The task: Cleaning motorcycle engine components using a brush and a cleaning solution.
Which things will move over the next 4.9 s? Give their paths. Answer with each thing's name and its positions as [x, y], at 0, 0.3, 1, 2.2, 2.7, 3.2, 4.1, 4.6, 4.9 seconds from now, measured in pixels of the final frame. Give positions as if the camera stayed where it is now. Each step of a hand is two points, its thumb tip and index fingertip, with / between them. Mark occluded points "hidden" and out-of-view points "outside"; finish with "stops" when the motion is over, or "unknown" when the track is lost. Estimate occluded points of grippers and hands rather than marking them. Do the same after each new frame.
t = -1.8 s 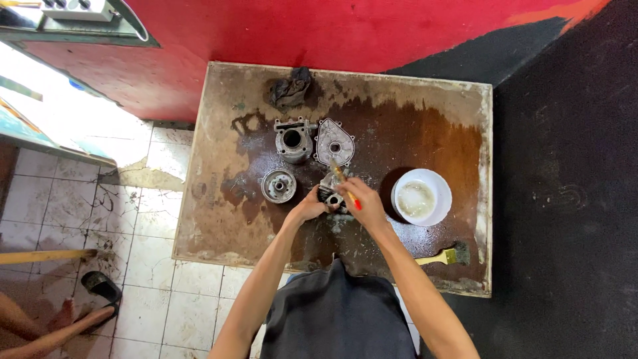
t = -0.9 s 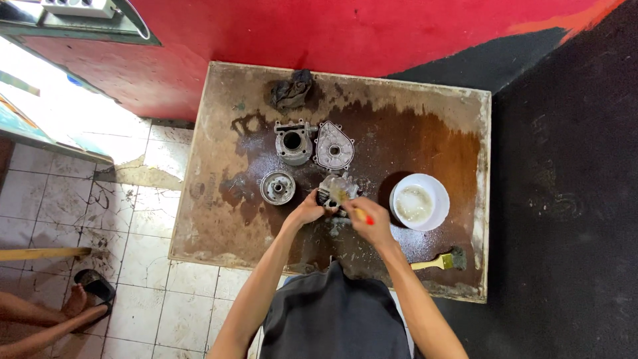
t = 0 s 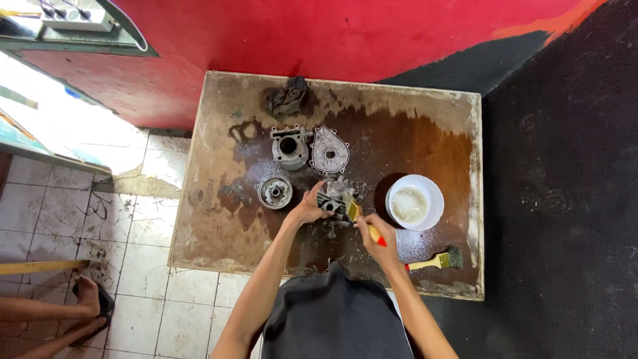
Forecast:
paintbrush with red-tipped wooden handle: [364, 222] [364, 221] [355, 227] [382, 220] [389, 219] [375, 225] [378, 225] [367, 230] [360, 231]
left hand: [334, 217]/[322, 180] [333, 215]/[326, 178] [328, 214]/[322, 189] [336, 208]/[326, 193] [339, 206]/[325, 190] [341, 204]/[323, 188] [339, 203]/[322, 188] [339, 202]/[324, 190] [338, 204]/[329, 192]
right hand: [359, 220]/[359, 224] [361, 220]/[363, 224] [351, 228]/[351, 228] [381, 220]/[377, 225] [389, 216]/[386, 222] [373, 226]/[370, 230] [387, 222]/[378, 221] [362, 232]/[359, 233] [358, 234]/[354, 231]

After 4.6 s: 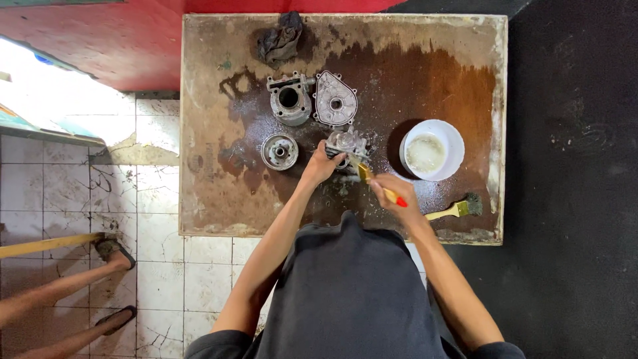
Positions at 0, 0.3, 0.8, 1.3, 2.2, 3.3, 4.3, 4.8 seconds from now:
paintbrush with red-tipped wooden handle: [377, 182] [369, 184] [382, 172] [379, 172] [374, 157] [373, 176] [373, 183] [392, 166]
left hand: [344, 155]/[328, 142] [344, 157]/[333, 145] [345, 157]/[322, 141] [344, 152]/[336, 142] [333, 153]/[333, 148] [335, 154]/[329, 134] [348, 166]/[334, 140] [350, 168]/[334, 143]
right hand: [371, 185]/[368, 186] [367, 188]/[363, 184] [380, 173]/[376, 177] [374, 175]/[371, 175] [369, 160]/[364, 157] [368, 181]/[364, 175] [368, 185]/[364, 183] [388, 168]/[384, 167]

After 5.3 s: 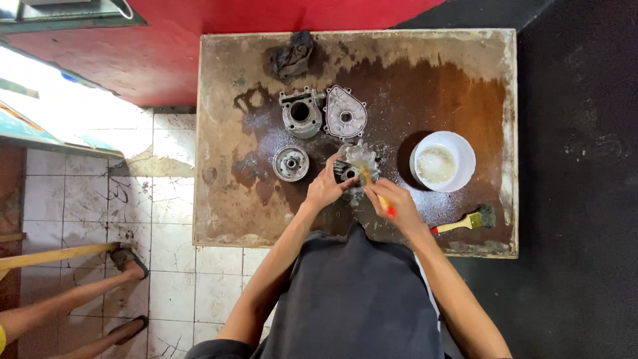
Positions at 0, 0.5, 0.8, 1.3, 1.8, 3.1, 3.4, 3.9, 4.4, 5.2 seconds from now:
paintbrush with red-tipped wooden handle: [374, 186] [365, 168] [356, 166] [373, 184] [389, 189] [401, 187] [401, 184] [398, 186] [402, 187] [404, 190]
right hand: [367, 193]/[365, 189] [360, 171]/[356, 166] [352, 166]/[349, 160] [371, 193]/[363, 189] [387, 187]/[381, 189] [400, 187]/[395, 189] [400, 176]/[392, 180] [393, 185]/[389, 188] [403, 183]/[395, 185] [405, 186]/[399, 187]

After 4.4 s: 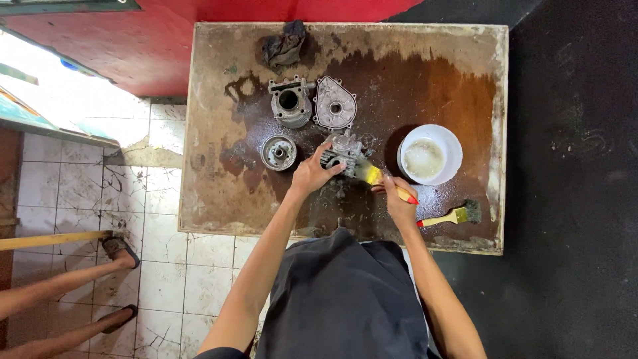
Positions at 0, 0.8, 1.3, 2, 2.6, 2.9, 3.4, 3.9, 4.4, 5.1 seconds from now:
paintbrush with red-tipped wooden handle: [385, 182] [387, 185] [380, 189] [380, 195] [388, 191] [397, 194] [397, 200] [356, 186] [366, 178] [389, 189]
left hand: [345, 167]/[329, 142] [344, 167]/[327, 141] [344, 165]/[327, 141] [358, 174]/[327, 136] [361, 164]/[331, 129] [369, 169]/[351, 136] [370, 166]/[353, 133] [332, 155]/[301, 140] [340, 161]/[312, 153] [344, 168]/[316, 153]
right hand: [386, 178]/[378, 180] [388, 181]/[382, 183] [382, 185]/[374, 192] [379, 190]/[375, 194] [389, 184]/[382, 188] [401, 187]/[390, 192] [400, 190]/[391, 195] [356, 176]/[353, 173] [372, 169]/[365, 174] [386, 183]/[384, 179]

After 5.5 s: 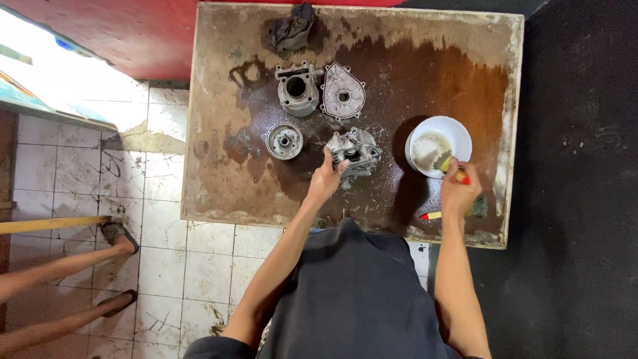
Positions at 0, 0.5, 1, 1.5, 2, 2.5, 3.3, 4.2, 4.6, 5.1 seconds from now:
paintbrush with red-tipped wooden handle: [450, 167] [404, 166] [392, 161] [398, 166] [401, 165] [392, 171] [356, 169] [357, 156] [360, 162] [380, 150]
left hand: [346, 163]/[324, 147] [347, 165]/[329, 145] [345, 166]/[326, 145] [342, 167]/[326, 146] [344, 167]/[326, 147] [341, 169]/[326, 147] [339, 172]/[326, 148] stops
right hand: [453, 163]/[453, 164] [412, 166]/[407, 166] [387, 164]/[383, 163] [399, 166]/[392, 170] [403, 160]/[393, 164] [396, 161]/[387, 167] [353, 164]/[355, 165] [351, 158]/[357, 166] [356, 163]/[356, 166] [378, 143]/[374, 153]

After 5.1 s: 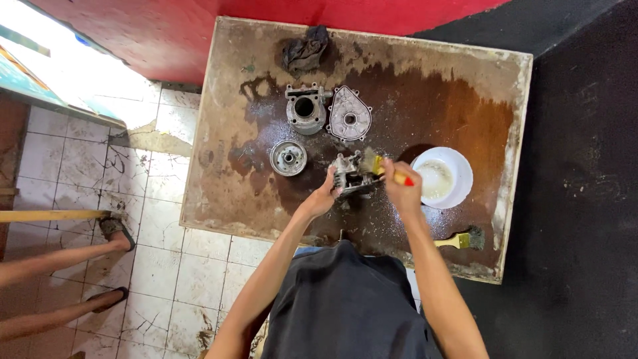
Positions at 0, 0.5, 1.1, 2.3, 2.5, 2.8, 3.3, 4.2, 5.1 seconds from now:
paintbrush with red-tipped wooden handle: [386, 170] [358, 186] [381, 180] [378, 182] [365, 189] [387, 192] [361, 216] [395, 209] [356, 223]
right hand: [385, 163]/[379, 172] [352, 190]/[350, 192] [381, 177]/[374, 180] [376, 174]/[370, 180] [362, 184]/[356, 191] [384, 191]/[378, 193] [362, 219]/[355, 224] [392, 209]/[388, 211] [347, 232]/[350, 234]

